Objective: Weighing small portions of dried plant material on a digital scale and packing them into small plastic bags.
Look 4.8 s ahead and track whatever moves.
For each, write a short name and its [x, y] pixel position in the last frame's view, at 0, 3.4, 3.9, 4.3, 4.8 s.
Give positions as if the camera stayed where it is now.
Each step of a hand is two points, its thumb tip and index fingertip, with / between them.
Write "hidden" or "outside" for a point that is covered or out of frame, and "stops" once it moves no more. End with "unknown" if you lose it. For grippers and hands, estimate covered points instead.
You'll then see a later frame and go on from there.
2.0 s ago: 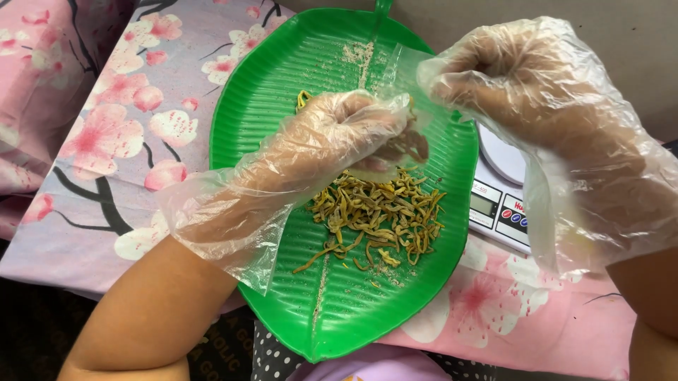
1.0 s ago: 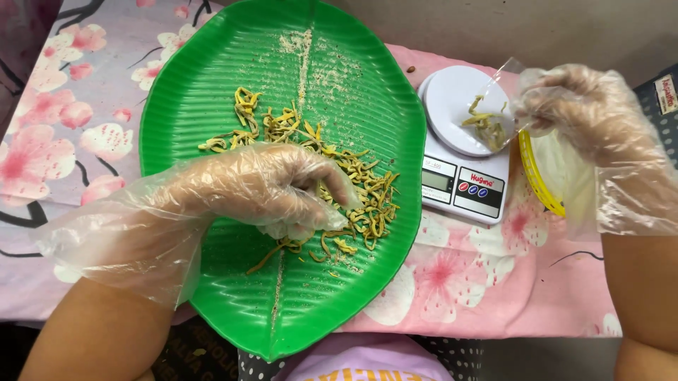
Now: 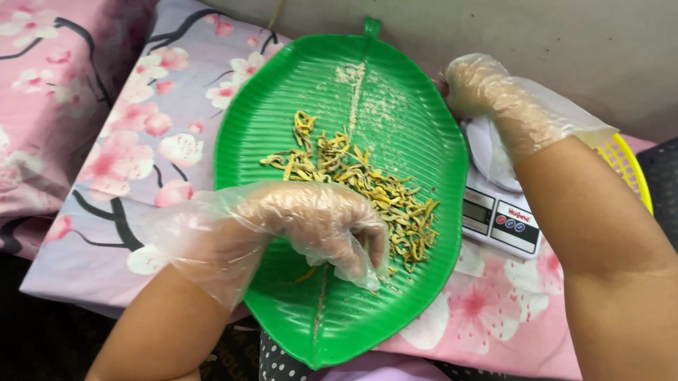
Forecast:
small clear plastic bag of dried strips: [526, 165] [526, 165] [529, 161] [550, 186] [651, 218]
left hand: [356, 273]/[375, 269] [313, 235]/[314, 195] [342, 273]/[362, 226] [512, 228]/[500, 143] [637, 222]/[612, 221]

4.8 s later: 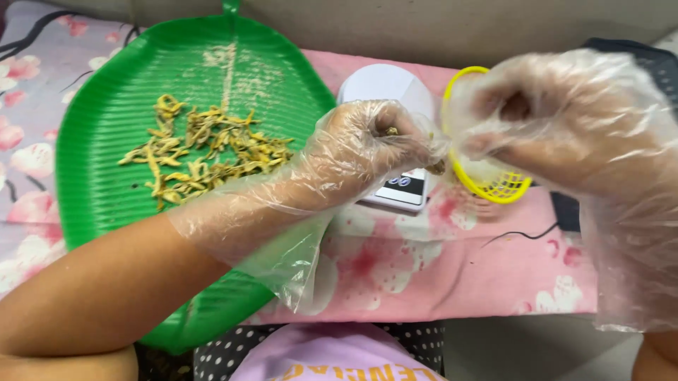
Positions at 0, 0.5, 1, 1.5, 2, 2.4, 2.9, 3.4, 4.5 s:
small clear plastic bag of dried strips: [432, 143] [651, 84] [654, 177] [641, 166] [641, 166] hidden hidden hidden hidden
small clear plastic bag: hidden hidden hidden hidden hidden [483, 141] [487, 140] [489, 83] [271, 154]
left hand: [438, 151]/[423, 154] [486, 166]/[456, 176] [426, 114]/[434, 129] [375, 148]/[370, 167] [366, 117]/[377, 133] [361, 155]/[389, 112] [237, 118]/[255, 94] [252, 131]/[265, 109] [259, 141]/[258, 142]
right hand: [473, 138]/[475, 114] outside outside [665, 175]/[675, 173] [654, 132]/outside [503, 138]/[524, 144] [516, 131]/[516, 103] [516, 95]/[525, 83] [277, 138]/[291, 152]

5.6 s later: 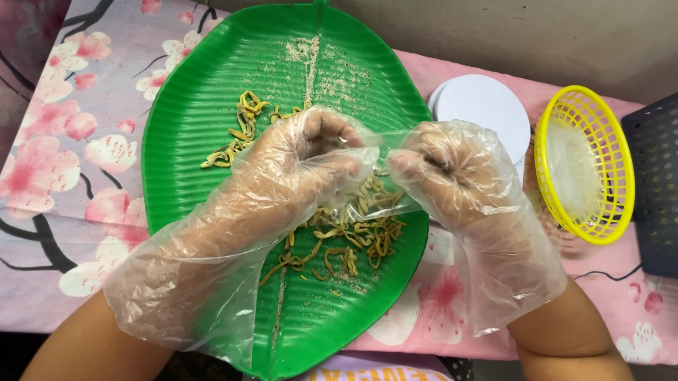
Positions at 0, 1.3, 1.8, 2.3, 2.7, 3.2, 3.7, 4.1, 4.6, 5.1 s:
small clear plastic bag: [371, 178] [334, 144] [333, 149] [354, 175] [352, 176] [362, 178] [356, 168] [362, 164] [357, 176] [347, 178]
pinch of dried plant strips: hidden hidden [407, 168] [411, 160] [415, 155] [373, 156] [365, 148] [369, 159] hidden hidden
left hand: [359, 164]/[359, 146] [322, 151]/[331, 117] [327, 157]/[332, 125] [343, 178]/[350, 146] [343, 180]/[350, 149] [353, 185]/[362, 164] [345, 164]/[345, 157] [349, 168]/[343, 170] [342, 154]/[347, 174] [346, 160]/[335, 183]
right hand: [393, 153]/[431, 187] [387, 190]/[369, 184] [420, 168]/[412, 160] [427, 161]/[438, 160] [434, 156]/[444, 153] [394, 157]/[416, 153] [392, 169]/[372, 144] [391, 162]/[392, 157] [372, 204]/[354, 161] [364, 216]/[344, 163]

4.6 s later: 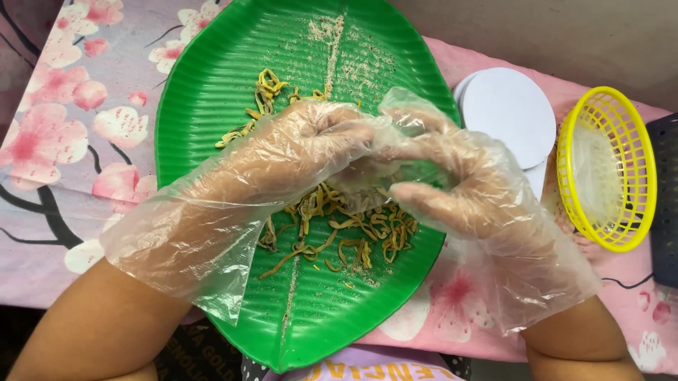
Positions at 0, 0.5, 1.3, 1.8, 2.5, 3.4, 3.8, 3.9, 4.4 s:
small clear plastic bag: [379, 164] [370, 165] [377, 167] [386, 140] [385, 70] [407, 104] [411, 111] [406, 119] [401, 164]
pinch of dried plant strips: hidden hidden hidden hidden hidden [496, 119] [471, 110] [443, 123] [397, 175]
left hand: [366, 140]/[369, 162] [371, 146]/[358, 170] [380, 139]/[392, 158] [381, 151]/[369, 157] [358, 93]/[336, 101] [368, 128]/[361, 131] [370, 132]/[379, 147] [371, 135]/[380, 148] [381, 187]/[397, 167]
right hand: [397, 194]/[379, 147] [389, 206]/[370, 149] [377, 203]/[348, 174] [412, 155]/[391, 145] [410, 196]/[379, 169] [517, 125]/[523, 119] [484, 123]/[498, 113] [458, 130]/[474, 122] [415, 151]/[422, 151]

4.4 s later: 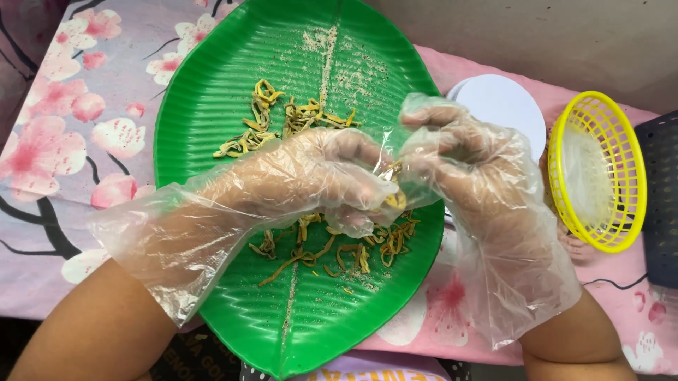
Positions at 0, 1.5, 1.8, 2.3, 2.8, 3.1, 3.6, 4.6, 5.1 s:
small clear plastic bag: [397, 175] [379, 149] [392, 142] [386, 113] [366, 75] [359, 82] [381, 115] [395, 128] [403, 172]
pinch of dried plant strips: [393, 185] [357, 146] [373, 153] hidden hidden hidden hidden hidden hidden
pinch of dried plant strips: hidden hidden hidden hidden [382, 157] [393, 161] [464, 124] [443, 128] [403, 165]
left hand: [378, 198]/[394, 177] [374, 192]/[383, 171] [369, 197]/[369, 189] [372, 157]/[364, 159] [354, 126]/[347, 113] [356, 124]/[340, 115] [361, 110]/[347, 155] [375, 148]/[354, 171] [375, 203]/[390, 201]
right hand: [411, 162]/[417, 161] [404, 174]/[381, 159] [423, 161]/[400, 162] [441, 138]/[427, 142] [384, 176]/[381, 152] [413, 165]/[404, 148] [498, 133]/[498, 119] [458, 139]/[475, 134] [429, 156]/[443, 174]

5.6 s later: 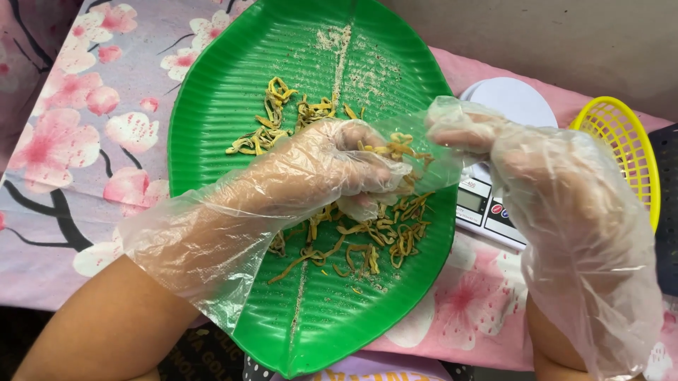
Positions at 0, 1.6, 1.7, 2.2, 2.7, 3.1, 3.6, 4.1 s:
small clear plastic bag: [413, 157] [413, 175] [412, 164] [404, 102] [391, 74] [385, 73] [425, 140] [425, 166]
long yellow dried strip: hidden hidden hidden hidden hidden [425, 135] [515, 116] [448, 148]
left hand: [393, 179]/[387, 166] [398, 190]/[390, 185] [391, 184]/[388, 179] [389, 136]/[369, 122] [368, 122]/[350, 88] [364, 124]/[349, 81] [379, 170]/[389, 138] [393, 183]/[402, 163]
right hand: [481, 159]/[443, 119] [450, 167]/[456, 163] [449, 160]/[463, 151] [481, 99]/[475, 98] [396, 143]/[408, 151] [447, 136]/[450, 127] [578, 124]/[568, 113] [473, 149]/[482, 152]

